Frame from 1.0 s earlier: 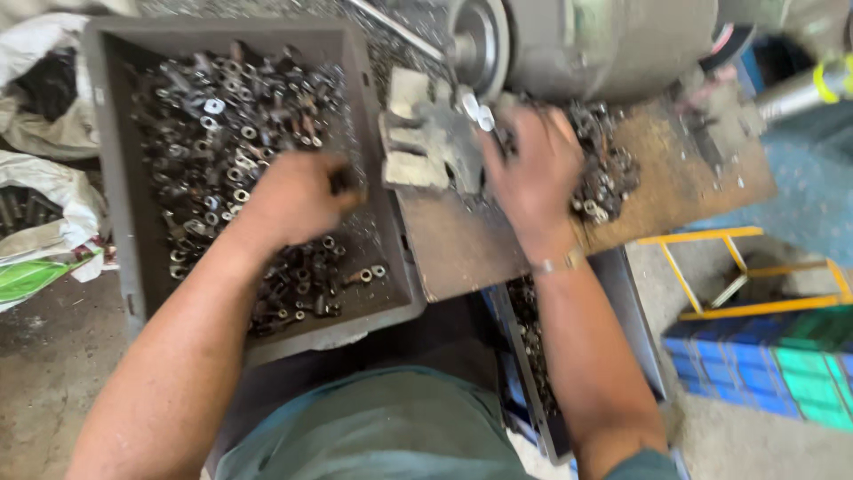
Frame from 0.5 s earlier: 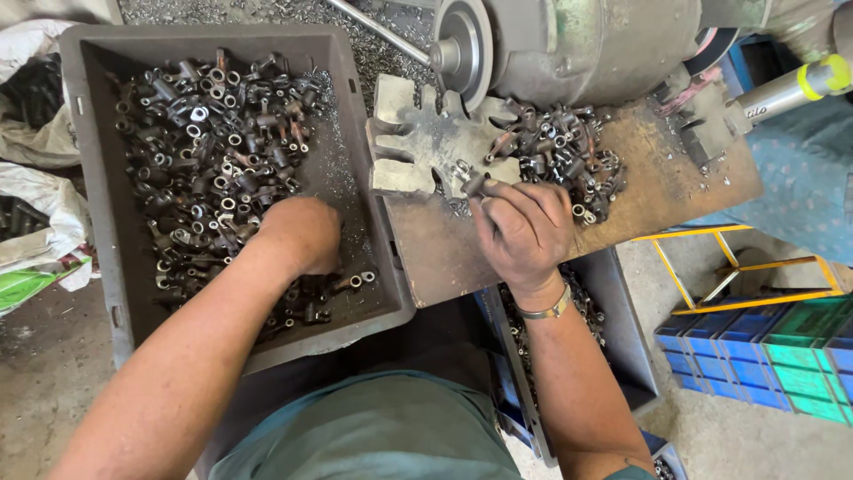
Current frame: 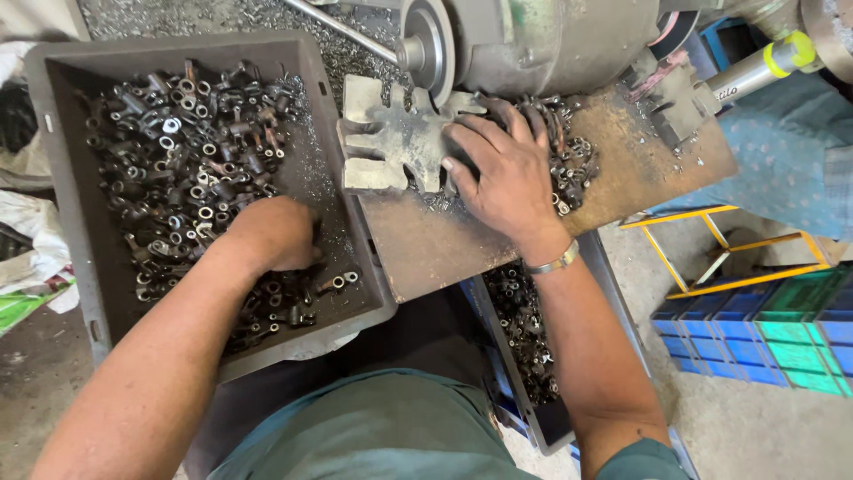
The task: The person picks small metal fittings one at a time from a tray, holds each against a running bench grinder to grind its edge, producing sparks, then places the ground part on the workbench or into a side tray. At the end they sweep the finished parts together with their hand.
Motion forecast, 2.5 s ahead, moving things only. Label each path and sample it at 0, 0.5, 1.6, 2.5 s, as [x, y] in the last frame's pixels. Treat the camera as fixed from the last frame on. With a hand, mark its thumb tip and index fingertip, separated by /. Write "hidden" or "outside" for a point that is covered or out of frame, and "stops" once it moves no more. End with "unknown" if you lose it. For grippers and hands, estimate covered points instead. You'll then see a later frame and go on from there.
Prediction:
pile of ground metal fittings: [553, 149] [531, 145] [551, 205] [525, 301]
left hand: [312, 257]/[299, 239] [388, 305]/[362, 294] [558, 257]/[570, 183] [540, 200]/[531, 148]
right hand: [451, 162]/[455, 132] [511, 169]/[528, 137] unknown

